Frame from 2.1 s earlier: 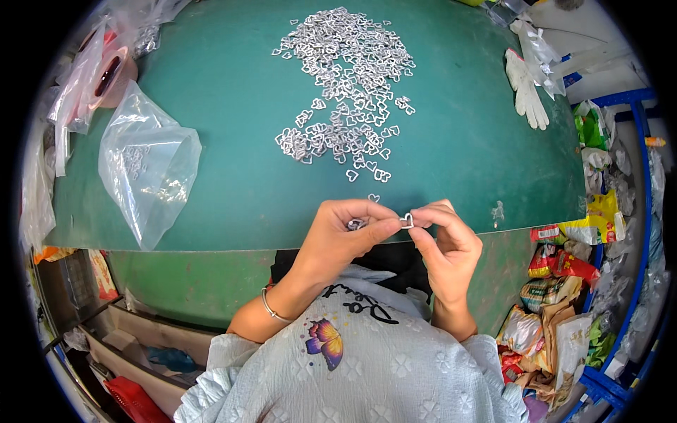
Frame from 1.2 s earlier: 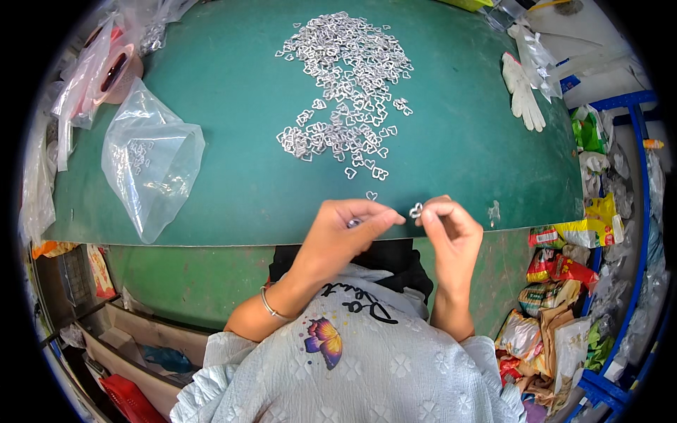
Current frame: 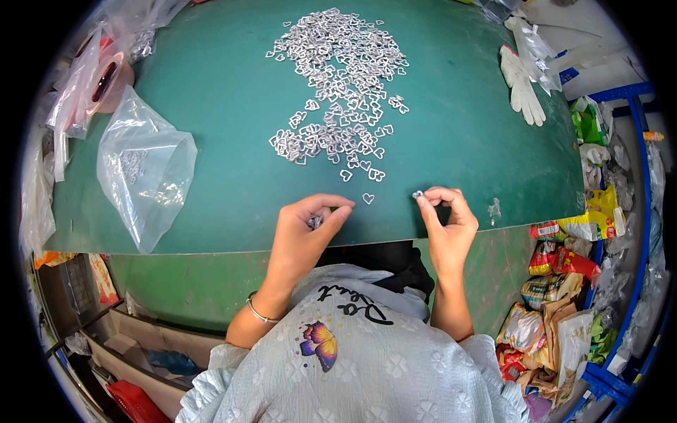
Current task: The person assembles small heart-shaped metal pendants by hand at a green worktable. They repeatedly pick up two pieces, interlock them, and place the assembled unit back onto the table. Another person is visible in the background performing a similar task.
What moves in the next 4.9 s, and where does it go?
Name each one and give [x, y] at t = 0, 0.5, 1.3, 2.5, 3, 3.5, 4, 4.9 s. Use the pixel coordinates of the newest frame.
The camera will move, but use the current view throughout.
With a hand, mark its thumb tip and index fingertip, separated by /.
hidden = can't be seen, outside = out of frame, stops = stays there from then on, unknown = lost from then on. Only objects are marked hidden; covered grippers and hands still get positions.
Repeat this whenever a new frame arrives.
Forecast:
silver heart pendant: [418, 195] [382, 228] [383, 228] [409, 187] stops
silver heart pendant: [368, 199] [368, 199] [368, 199] [370, 214] [386, 228] [389, 233] [387, 247] [393, 248]
bunch of silver heart pendants: [314, 221] [335, 233] [332, 234] [313, 226] [343, 234] [344, 244] [339, 246] [343, 251]
left hand: [347, 212]/[349, 208] [371, 233]/[373, 231] [368, 230]/[373, 230] [347, 216]/[348, 204] [374, 227]/[380, 231] [379, 239]/[387, 238] [377, 246]/[385, 237] [377, 250]/[391, 247]
right hand: [418, 201]/[425, 194] [389, 235]/[389, 223] [390, 235]/[387, 231] [376, 220]/[379, 213] [383, 236]/[392, 222] [392, 238]/[399, 233] [394, 248]/[400, 243] [398, 248]/[403, 241]

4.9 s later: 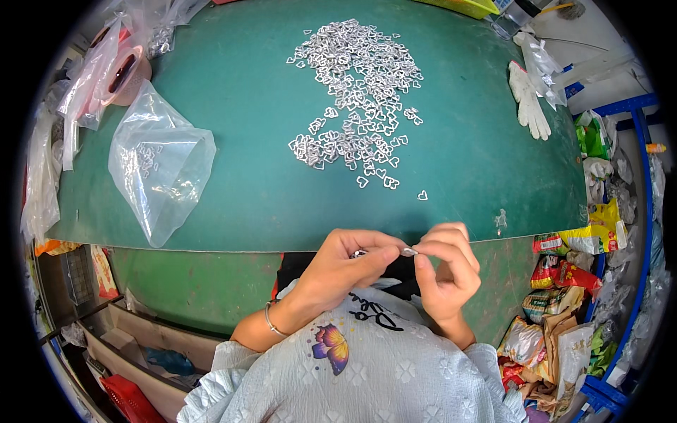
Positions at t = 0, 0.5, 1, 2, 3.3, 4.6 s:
silver heart pendant: [408, 252] [380, 236] hidden hidden hidden hidden
silver heart pendant: [387, 182] [387, 182] [383, 203] [392, 224] [396, 249] [390, 214]
bunch of silver heart pendants: [360, 254] [349, 243] [348, 248] [346, 237] [346, 255] [349, 224]
left hand: [393, 254]/[405, 251] [380, 239]/[388, 240] [362, 210]/[377, 218] [383, 235]/[384, 227] [385, 256]/[387, 242] [382, 218]/[386, 214]
right hand: [412, 252]/[417, 245] [406, 205]/[414, 187] [401, 202]/[405, 194] [400, 221]/[393, 214] [393, 251]/[398, 240] [388, 228]/[391, 219]

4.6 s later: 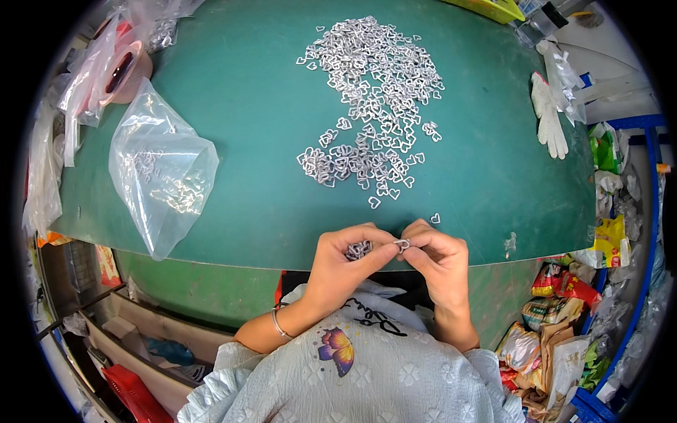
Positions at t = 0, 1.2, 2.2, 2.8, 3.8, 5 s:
silver heart pendant: [402, 244] [382, 259] hidden hidden hidden hidden
silver heart pendant: hidden hidden hidden hidden [462, 261] [451, 234]
bunch of silver heart pendants: [359, 250] [335, 280] hidden hidden [413, 277] [388, 231]
left hand: [393, 246]/[397, 242] [368, 267]/[378, 264] [281, 208]/[304, 214] [299, 226]/[315, 225] [449, 269]/[452, 269] [439, 241]/[446, 220]
right hand: [398, 255]/[402, 247] [383, 268]/[374, 250] [378, 100]/[383, 78] [377, 177]/[378, 163] [475, 258]/[461, 258] [453, 239]/[464, 225]

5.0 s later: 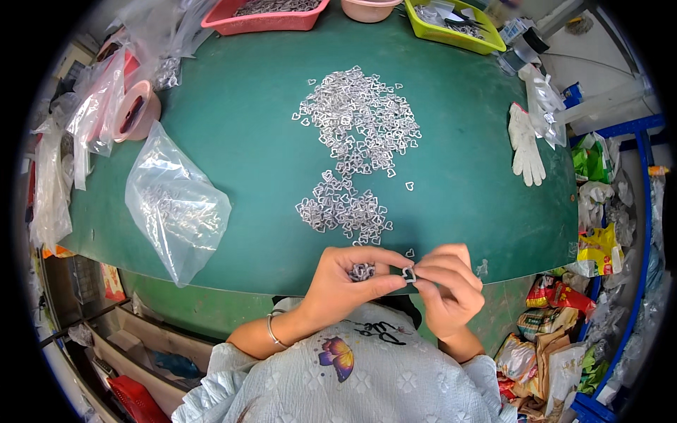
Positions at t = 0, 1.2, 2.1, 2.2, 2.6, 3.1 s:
silver heart pendant: [408, 274] [394, 274] [385, 248] [385, 251] [383, 279] [373, 292]
bunch of silver heart pendants: [362, 272] [349, 270] [350, 250] [350, 255] [346, 278] [337, 290]
left hand: [399, 279]/[405, 263] [385, 279]/[392, 263] [376, 248]/[383, 242] [377, 254]/[383, 247] [382, 289]/[382, 271] [375, 304]/[371, 286]
right hand: [411, 277]/[416, 268] [398, 274]/[402, 266] [388, 251]/[386, 239] [389, 256]/[387, 243] [386, 284]/[391, 272] [373, 297]/[377, 287]

